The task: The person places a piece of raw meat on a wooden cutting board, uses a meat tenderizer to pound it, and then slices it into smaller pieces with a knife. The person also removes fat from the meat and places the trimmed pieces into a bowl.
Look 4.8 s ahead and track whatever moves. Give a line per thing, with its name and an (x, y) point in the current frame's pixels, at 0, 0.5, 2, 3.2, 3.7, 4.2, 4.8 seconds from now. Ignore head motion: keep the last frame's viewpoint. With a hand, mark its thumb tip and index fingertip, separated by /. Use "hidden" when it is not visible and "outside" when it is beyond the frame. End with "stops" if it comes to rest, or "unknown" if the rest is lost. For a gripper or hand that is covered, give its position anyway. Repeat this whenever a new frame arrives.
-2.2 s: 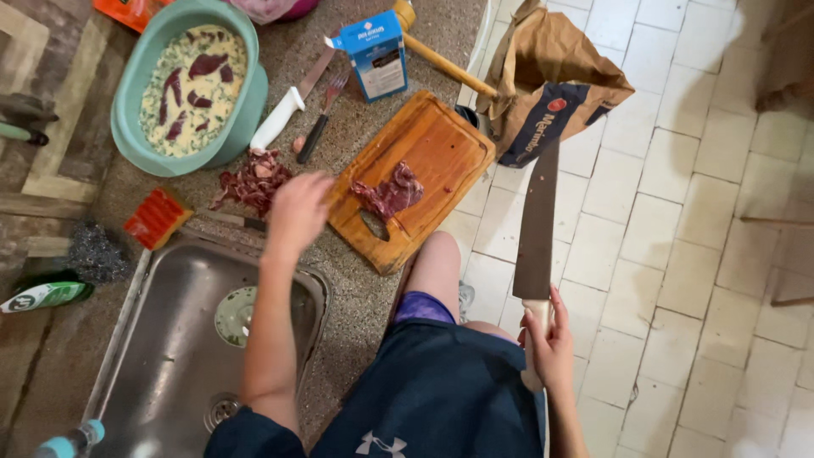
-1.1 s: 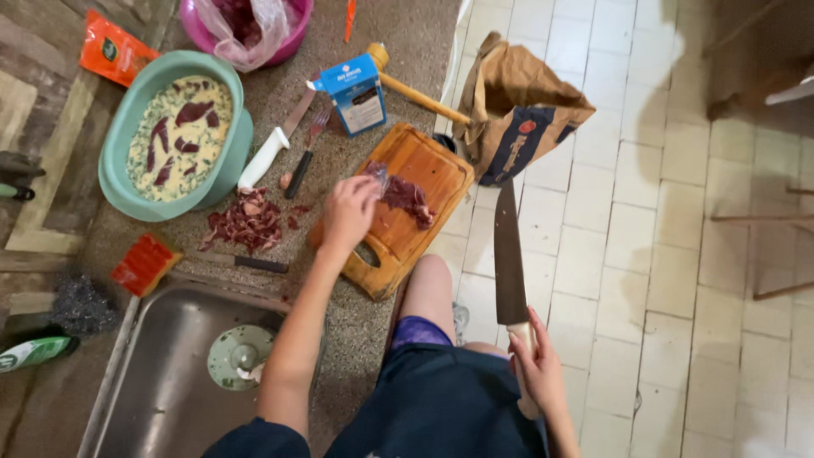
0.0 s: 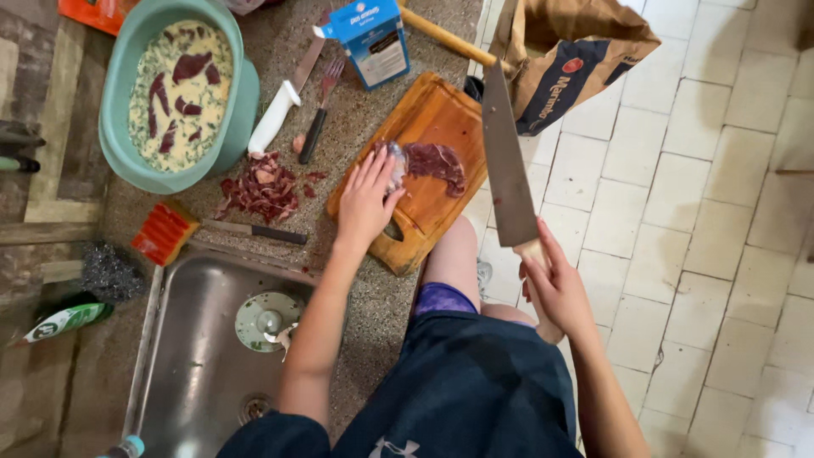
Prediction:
large white-handled chef's knife: (514, 206) (454, 249) (447, 298) (441, 296) (445, 301) (444, 300) (452, 301)
left hand: (405, 190)/(393, 157) (381, 184)/(380, 162) (376, 185)/(375, 183) (376, 187)/(373, 185) (374, 184)/(370, 184) (373, 183)/(370, 183) (352, 179)/(360, 179)
right hand: (526, 262)/(536, 219) (469, 296)/(469, 259) (479, 337)/(469, 298) (472, 333)/(463, 293) (476, 338)/(467, 299) (474, 338)/(465, 298) (481, 334)/(469, 295)

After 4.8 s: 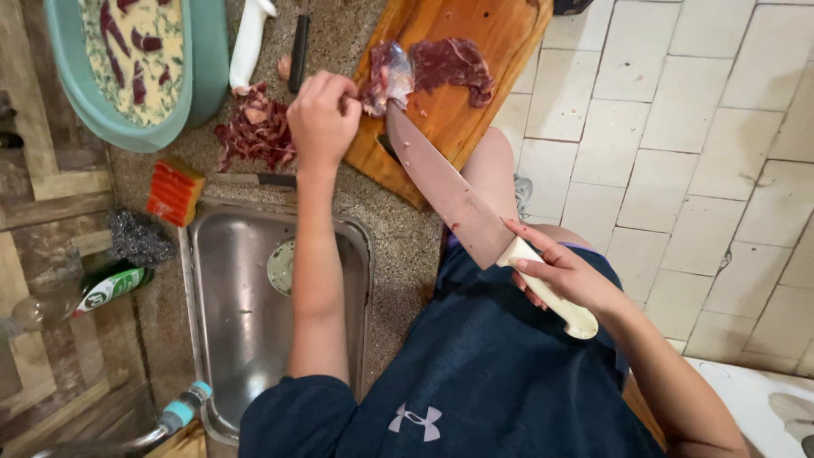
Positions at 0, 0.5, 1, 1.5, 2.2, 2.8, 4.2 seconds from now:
large white-handled chef's knife: (482, 229) (482, 235) (490, 234) (509, 209) (487, 203) (483, 201) (490, 206)
left hand: (346, 97)/(356, 95) (375, 94)/(380, 87) (378, 94)/(379, 90) (388, 96)/(383, 92) (383, 93)/(381, 94) (382, 90)/(382, 91) (369, 66)/(371, 68)
right hand: (519, 263)/(502, 220) (520, 268)/(504, 224) (522, 272)/(507, 228) (539, 297)/(526, 252) (503, 279)/(497, 238) (488, 271)/(486, 234) (512, 265)/(484, 220)

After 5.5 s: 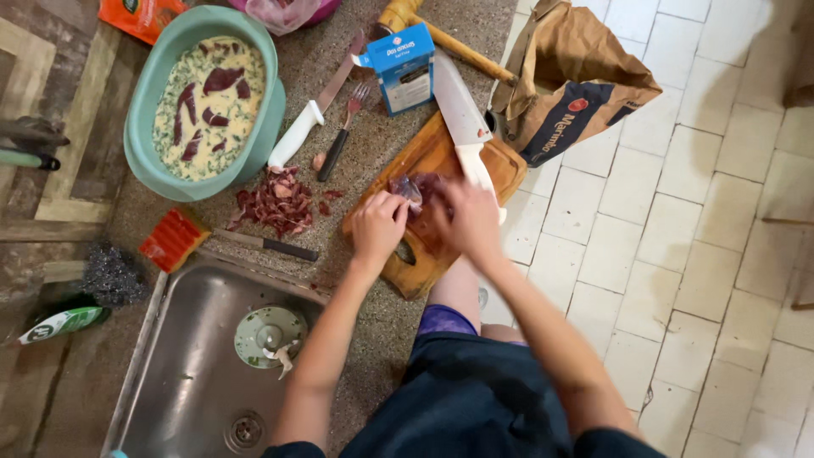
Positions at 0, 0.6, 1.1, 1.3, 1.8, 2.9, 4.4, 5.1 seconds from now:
piece of raw red meat: (421, 190) (428, 194) (430, 194) (429, 195) (433, 200) (437, 202) stops
left hand: (407, 204)/(406, 205) (410, 211)/(411, 209) (408, 206)/(407, 212) (403, 205)/(402, 209) (409, 215)/(409, 213) (416, 217)/(411, 216) (428, 243)/(420, 239) (434, 251)/(426, 246)
right hand: (430, 202)/(433, 184) (416, 216)/(439, 177) (416, 217)/(429, 208) (418, 219)/(431, 214) (423, 228)/(425, 225) (428, 232)/(437, 211) (446, 220)/(442, 219) (442, 223)/(441, 222)

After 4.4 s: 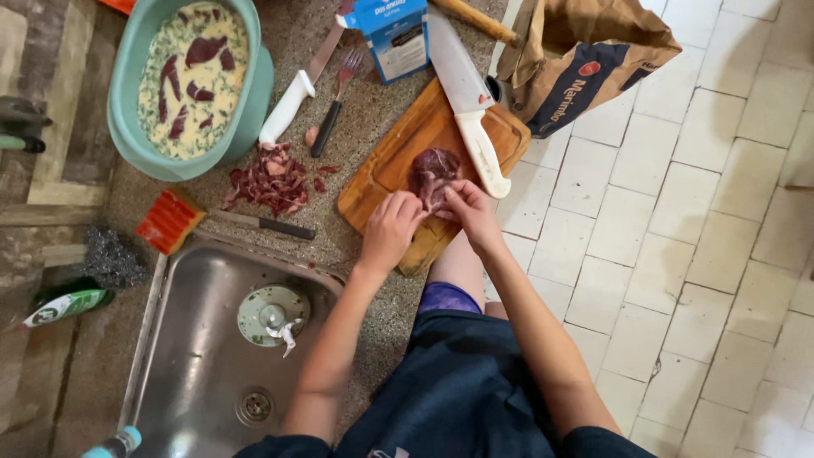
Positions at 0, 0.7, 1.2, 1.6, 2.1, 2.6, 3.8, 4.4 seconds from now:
piece of raw red meat: (434, 174) (438, 176) (440, 173) (443, 175) (442, 176) (437, 178) (430, 198) (434, 199)
left hand: (428, 215)/(419, 211) (435, 223)/(426, 217) (424, 206)/(420, 198) (419, 206)/(414, 201) (422, 205)/(426, 199) (423, 217)/(424, 192) (434, 213)/(441, 186) (440, 195)/(428, 190)
right hand: (447, 190)/(444, 189) (444, 194)/(443, 193) (433, 211)/(437, 190) (438, 212)/(434, 204) (437, 210)/(436, 197) (442, 200)/(451, 193) (441, 207)/(441, 205) (442, 200)/(445, 202)

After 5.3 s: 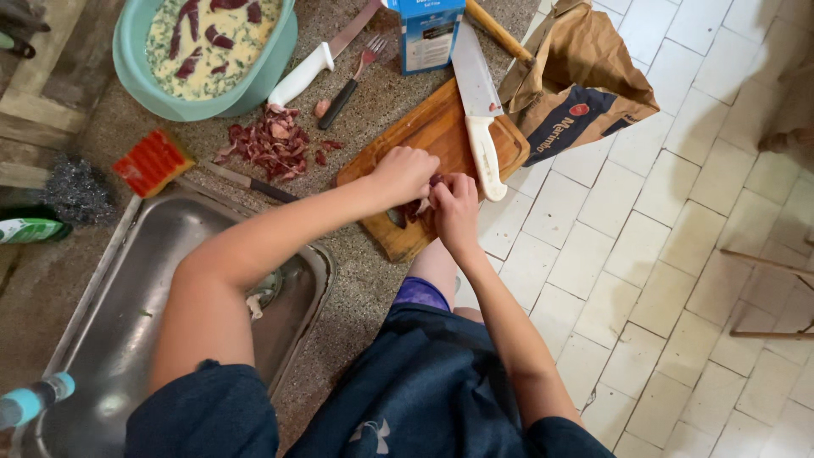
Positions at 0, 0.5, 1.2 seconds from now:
right hand: (433, 190)/(440, 204) (417, 202)/(435, 202) (444, 201)/(447, 210)

